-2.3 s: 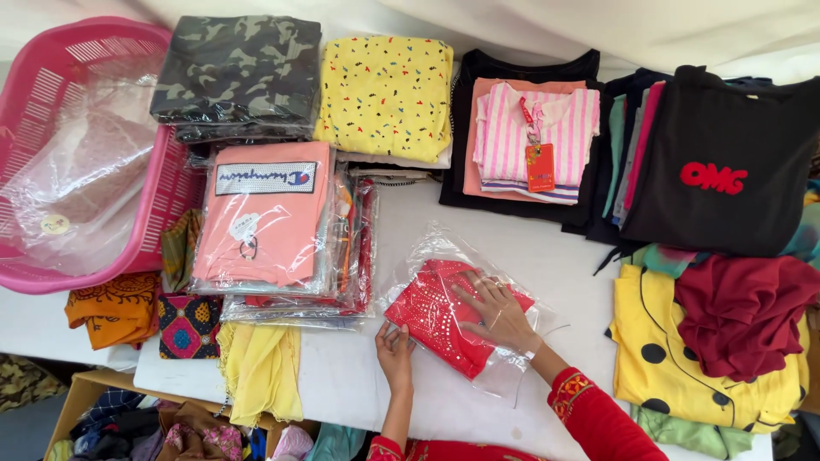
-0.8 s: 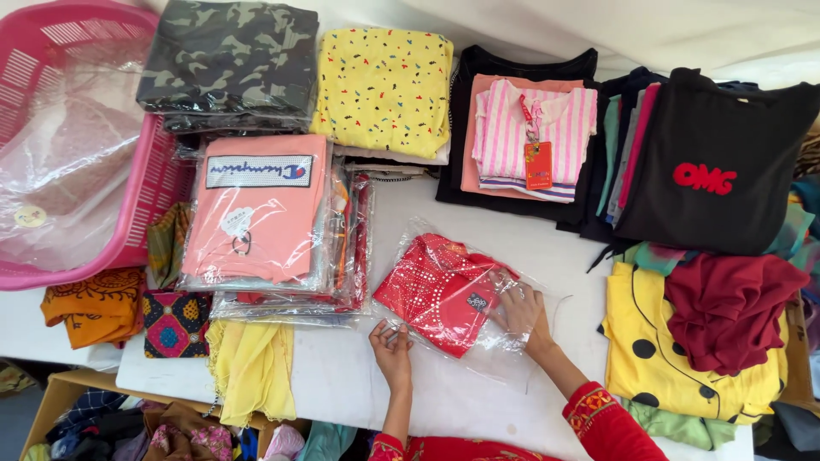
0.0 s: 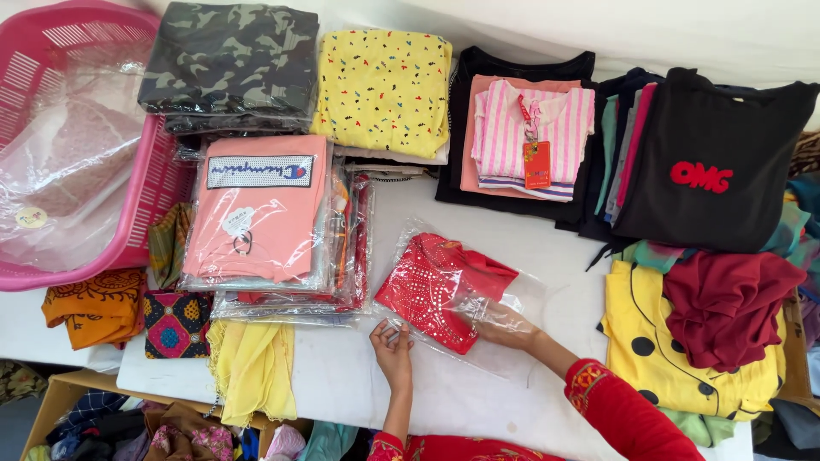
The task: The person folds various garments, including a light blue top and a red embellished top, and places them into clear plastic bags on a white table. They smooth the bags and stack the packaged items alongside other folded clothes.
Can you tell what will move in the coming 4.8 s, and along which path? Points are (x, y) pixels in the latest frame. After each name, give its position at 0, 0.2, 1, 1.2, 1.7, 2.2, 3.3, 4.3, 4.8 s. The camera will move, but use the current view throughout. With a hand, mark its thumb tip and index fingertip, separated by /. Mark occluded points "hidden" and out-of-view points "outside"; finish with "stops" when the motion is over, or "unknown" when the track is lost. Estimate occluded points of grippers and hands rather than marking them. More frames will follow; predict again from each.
red embellished top: (443, 291) (443, 289) (441, 293) (440, 292) (440, 291) (442, 285) (442, 264) (460, 275) (469, 294)
left hand: (405, 326)/(387, 320) (398, 325)/(386, 320) (399, 323)/(382, 323) (397, 322)/(381, 323) (399, 323)/(383, 323) (399, 312)/(380, 308) (437, 330)/(408, 313) (429, 341)/(425, 336) (428, 362)/(428, 362)
right hand: (485, 315)/(457, 299) (449, 323)/(429, 298) (437, 293)/(428, 262) (480, 320)/(464, 306) (503, 303)/(495, 289) (495, 294)/(502, 262) (496, 328)/(499, 296) (543, 308)/(540, 304) (549, 335)/(547, 332)

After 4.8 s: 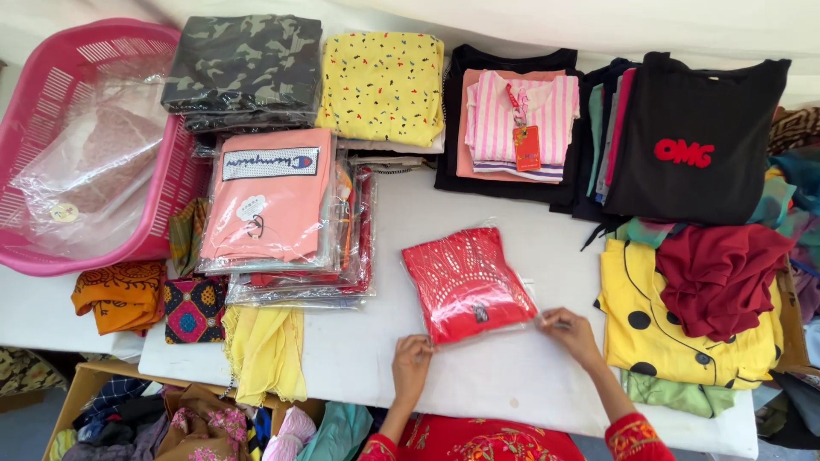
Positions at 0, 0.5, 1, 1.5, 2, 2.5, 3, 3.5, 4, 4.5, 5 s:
red embellished top: (466, 284) (455, 285) (456, 288) (457, 290) (463, 290) (484, 294) (324, 176) (285, 205) stops
clear plastic bag: (469, 288) (455, 288) (456, 292) (457, 293) (463, 294) (485, 298) (324, 180) (284, 209) stops
empty clear plastic bag: (94, 166) (94, 166) (94, 166) (94, 166) (94, 166) (94, 166) (94, 166) (94, 166) (98, 170) (111, 167) (58, 141)
left hand: (428, 350)/(429, 350) (433, 315)/(418, 294) (461, 319)/(445, 285) (462, 319)/(445, 286) (417, 312)/(405, 305) (432, 303)/(427, 294) (233, 208)/(212, 189) (115, 210)/(113, 204) (82, 195)/(56, 210) (95, 197)/(63, 209) (9, 182)/(8, 185)
right hand: (546, 323)/(544, 320) (494, 305)/(501, 280) (476, 317)/(488, 279) (477, 317)/(488, 279) (515, 305)/(528, 294) (532, 317)/(536, 302) (375, 219)/(390, 195) (329, 229)/(352, 200) (442, 285)/(461, 271) (438, 298)/(452, 283) (437, 297)/(450, 283)

